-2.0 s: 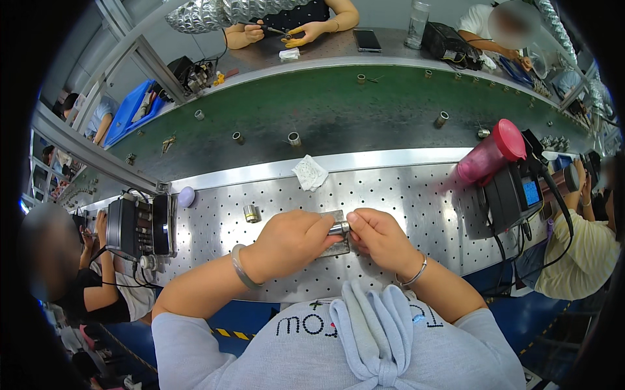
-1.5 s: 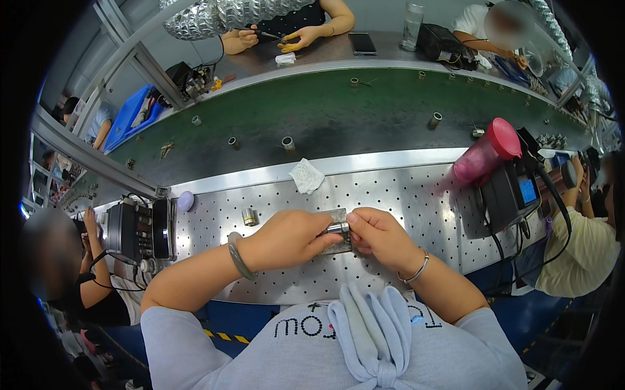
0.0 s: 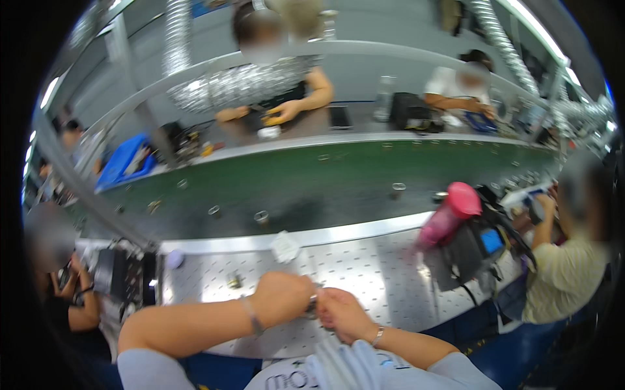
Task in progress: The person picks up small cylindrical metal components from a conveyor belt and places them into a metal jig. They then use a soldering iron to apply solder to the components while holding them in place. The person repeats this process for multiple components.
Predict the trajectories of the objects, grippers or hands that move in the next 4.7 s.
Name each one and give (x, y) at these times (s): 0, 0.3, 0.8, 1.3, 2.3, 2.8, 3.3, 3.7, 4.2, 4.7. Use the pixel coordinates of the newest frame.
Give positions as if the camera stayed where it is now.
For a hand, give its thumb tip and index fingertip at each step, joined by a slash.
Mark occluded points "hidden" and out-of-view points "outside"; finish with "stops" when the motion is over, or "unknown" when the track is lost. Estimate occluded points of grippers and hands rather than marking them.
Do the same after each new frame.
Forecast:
square metal jig with shaft: (314, 303) (315, 304) (308, 302) (308, 302) (308, 302) (308, 301) (308, 297) (304, 287) stops
metal cylinder with yellow band: (234, 282) (234, 282) (234, 282) (237, 278) (283, 273) (299, 274) stops
white wiping cloth: (285, 247) (285, 247) (285, 247) (287, 245) (300, 247) stops
small metal sleeve: (215, 211) (215, 211) (215, 211) (215, 211) (215, 211) (215, 211) (215, 211) (215, 211) (215, 211) (195, 187)
left hand: (304, 298)/(300, 293) (302, 300)/(300, 294) (239, 271)/(239, 250) (232, 281)/(227, 270) (286, 288)/(279, 268) (281, 286)/(291, 274) (272, 289)/(277, 284) (264, 275)/(267, 269) (230, 239)/(226, 226) (200, 194)/(197, 188)
right hand: (319, 288)/(322, 309) (316, 297)/(319, 318) (349, 312)/(352, 318) (308, 259)/(307, 249) (340, 291)/(337, 278) (335, 315)/(329, 299) (308, 320)/(310, 309) (321, 311)/(323, 293) (433, 291)/(431, 290) (408, 297)/(409, 295)

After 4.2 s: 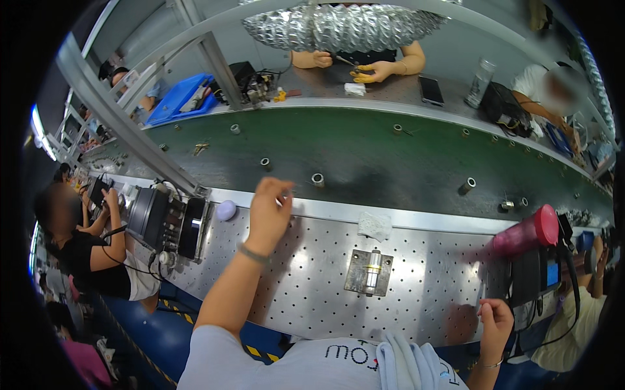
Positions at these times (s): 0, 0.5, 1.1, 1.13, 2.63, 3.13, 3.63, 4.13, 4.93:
thin metal tweezers: (482, 295) hidden hidden hidden hidden hidden hidden (503, 273) (501, 266)
small metal sleeve: (266, 164) (259, 135) (253, 131) (253, 131) (253, 131) (253, 131) hidden hidden hidden
small metal sleeve with wire: (397, 129) (397, 129) (395, 130) (401, 130) hidden (206, 144) hidden hidden hidden
left hand: (292, 198)/(291, 184) (262, 142)/(260, 135) (387, 133)/(397, 125) (397, 135)/(408, 130) (225, 142)/(222, 141) (239, 145)/(236, 145) (221, 145)/(218, 141) (294, 183)/(294, 169) (320, 246)/(325, 230)
right hand: (484, 305)/(481, 304) (459, 303)/(460, 302) (457, 301)/(459, 299) (457, 300)/(458, 299) (466, 287)/(467, 284) (465, 288)/(466, 284) (461, 293)/(462, 289) (494, 295)/(500, 283) (497, 285)/(498, 277)

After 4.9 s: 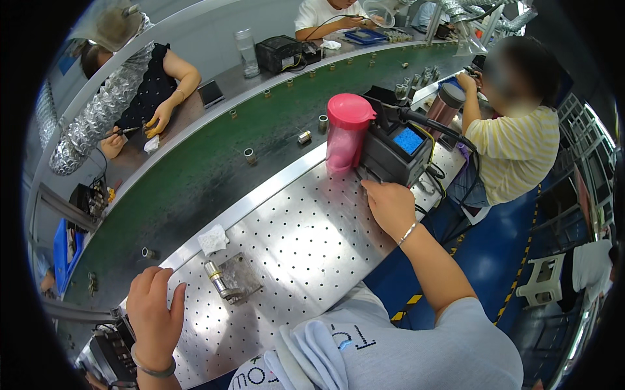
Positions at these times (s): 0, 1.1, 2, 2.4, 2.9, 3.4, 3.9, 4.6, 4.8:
thin metal tweezers: (361, 176) (256, 299) (109, 348) (108, 381) (105, 381) hidden hidden hidden hidden
left hand: (176, 291)/(167, 278) (266, 316)/(257, 300) (120, 355)/(115, 347) (109, 383)/(106, 380) (105, 385)/(104, 384) unknown
right hand: (372, 193)/(367, 187) (309, 264)/(312, 259) (333, 198)/(331, 196) (356, 189)/(356, 167) (362, 181)/(360, 162) (363, 183)/(361, 165) (362, 186)/(360, 169) (361, 188)/(360, 173) (362, 188)/(360, 174)

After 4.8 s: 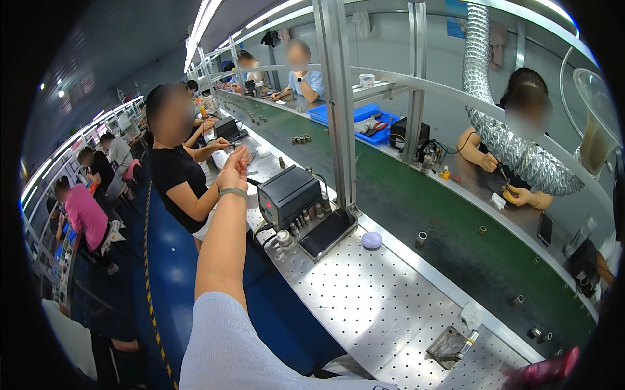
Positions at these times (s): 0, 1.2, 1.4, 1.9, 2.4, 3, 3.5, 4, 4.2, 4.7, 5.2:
thin metal tweezers: hidden (246, 163) (262, 168) (318, 187) (402, 155) (514, 373) (519, 387) outside outside outside hidden
left hand: (232, 156)/(234, 155) (241, 159)/(245, 159) (255, 163)/(260, 164) (309, 181)/(314, 185) (393, 148)/(398, 154) (462, 366)/(460, 366) outside/(463, 385) (417, 387)/(437, 379) (412, 388)/(430, 378) (414, 387)/(428, 380) (409, 357)/(413, 355)
right hand: outside/(520, 388) outside/(518, 386) outside/(518, 385) outside/(517, 387) outside (489, 386)/(498, 382) outside outside outside/(503, 389) outside outside

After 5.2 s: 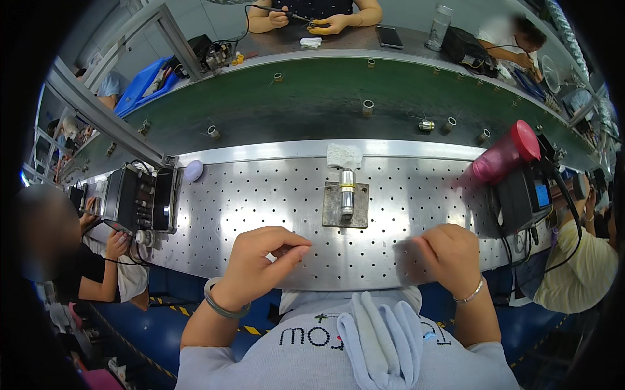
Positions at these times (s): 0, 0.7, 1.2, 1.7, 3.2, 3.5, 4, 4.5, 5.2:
square metal jig with shaft: (346, 205) (346, 208) (351, 207) (354, 203) (350, 195) (349, 189) stops
metal cylinder with yellow band: (347, 181) (347, 187) (359, 182) (361, 184) (358, 175) (351, 177) (349, 183) (350, 182) (352, 187)
black-handled soldering iron: (549, 168) (549, 168) (556, 181) (563, 195) (490, 153) (450, 156) (427, 187) (419, 196) (422, 191)
left hand: (302, 251)/(305, 246) (337, 236)/(341, 189) (348, 230)/(347, 186) (342, 229)/(344, 186) (340, 226)/(342, 183) (299, 152)/(305, 149) (340, 182)/(361, 170) (349, 187)/(360, 174) (348, 183)/(362, 177)
right hand: (417, 241)/(429, 244) (506, 217)/(505, 208) (558, 203)/(548, 205) (572, 195)/(567, 194) (508, 143)/(497, 133) (464, 144)/(451, 147) (436, 188)/(434, 179) (422, 201)/(427, 190) (428, 194)/(430, 185)

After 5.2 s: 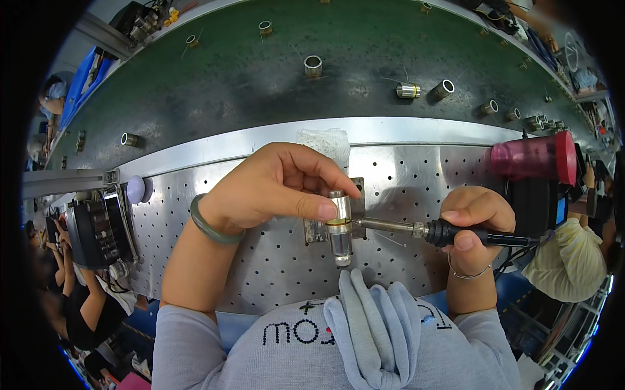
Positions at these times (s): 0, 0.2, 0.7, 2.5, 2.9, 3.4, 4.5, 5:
right hand: (449, 241)/(452, 218) (466, 240)/(462, 218) (446, 243)/(449, 219) (439, 244)/(444, 221) (445, 243)/(449, 217) (438, 244)/(446, 222) (439, 247)/(446, 223) (436, 249)/(445, 225)

